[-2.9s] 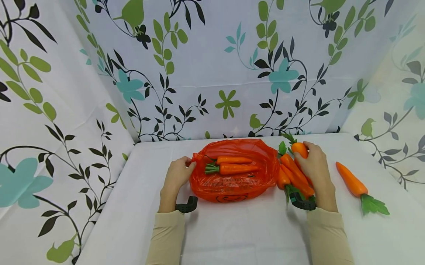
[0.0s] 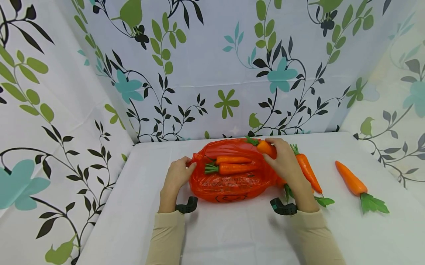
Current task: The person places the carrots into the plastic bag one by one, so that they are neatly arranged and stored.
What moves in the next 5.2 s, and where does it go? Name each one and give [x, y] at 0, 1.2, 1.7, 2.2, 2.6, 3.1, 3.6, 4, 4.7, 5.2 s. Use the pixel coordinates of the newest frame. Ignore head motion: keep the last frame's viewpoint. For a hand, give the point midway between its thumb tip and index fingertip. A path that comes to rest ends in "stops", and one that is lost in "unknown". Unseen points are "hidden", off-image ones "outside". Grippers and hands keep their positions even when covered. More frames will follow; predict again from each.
orange toy carrot with green leaves: [269, 149] [247, 159] [243, 162] [239, 166] [237, 169] [235, 174] [230, 178] [229, 179] [230, 179] [236, 179]
right hand: [262, 147] [239, 158] [234, 162] [231, 166] [229, 168] [227, 172] [222, 177] [221, 179] [223, 177] [228, 170]

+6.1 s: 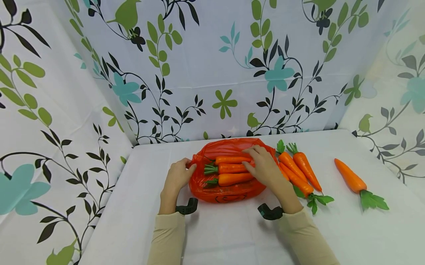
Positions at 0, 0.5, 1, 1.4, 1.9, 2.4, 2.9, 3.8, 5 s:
right hand: [239, 158] [248, 153] [251, 152] [249, 154] [247, 155] [252, 152] [267, 147] [289, 147] [298, 154]

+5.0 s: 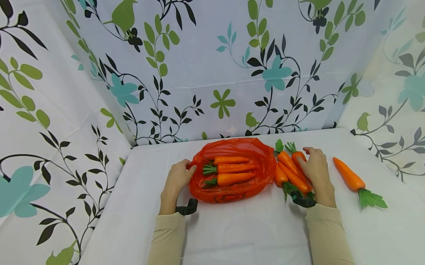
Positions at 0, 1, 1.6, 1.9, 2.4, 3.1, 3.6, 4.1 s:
orange toy carrot with green stalks: [300, 160] [301, 159] [301, 159] [301, 159] [302, 157] [305, 150] [299, 147] [296, 146]
right hand: [296, 153] [298, 158] [298, 159] [298, 160] [301, 158] [301, 150] [294, 146] [291, 145]

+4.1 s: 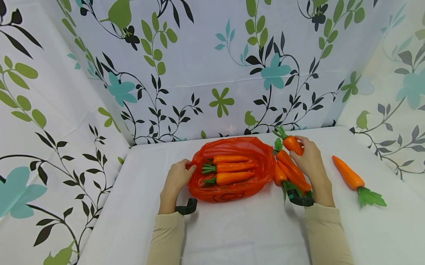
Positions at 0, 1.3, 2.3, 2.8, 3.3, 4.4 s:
orange toy carrot with green stalks: [294, 146] [291, 146] [289, 146] [289, 146] [284, 143] [242, 152]
right hand: [290, 144] [286, 144] [284, 144] [284, 144] [278, 140] [237, 152]

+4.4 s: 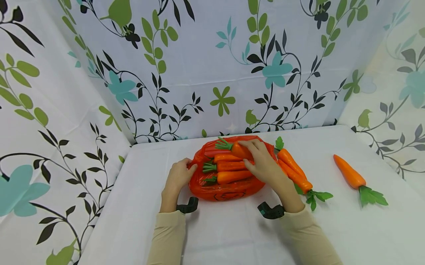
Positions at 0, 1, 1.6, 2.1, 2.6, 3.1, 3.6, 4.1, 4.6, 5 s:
orange toy carrot with green stalks: [243, 152] [229, 175] [228, 183] [230, 186] [230, 186] [231, 185] [237, 185] stops
right hand: [238, 151] [222, 174] [223, 183] [227, 185] [227, 185] [228, 181] [235, 170] [248, 160] [262, 153] [271, 151]

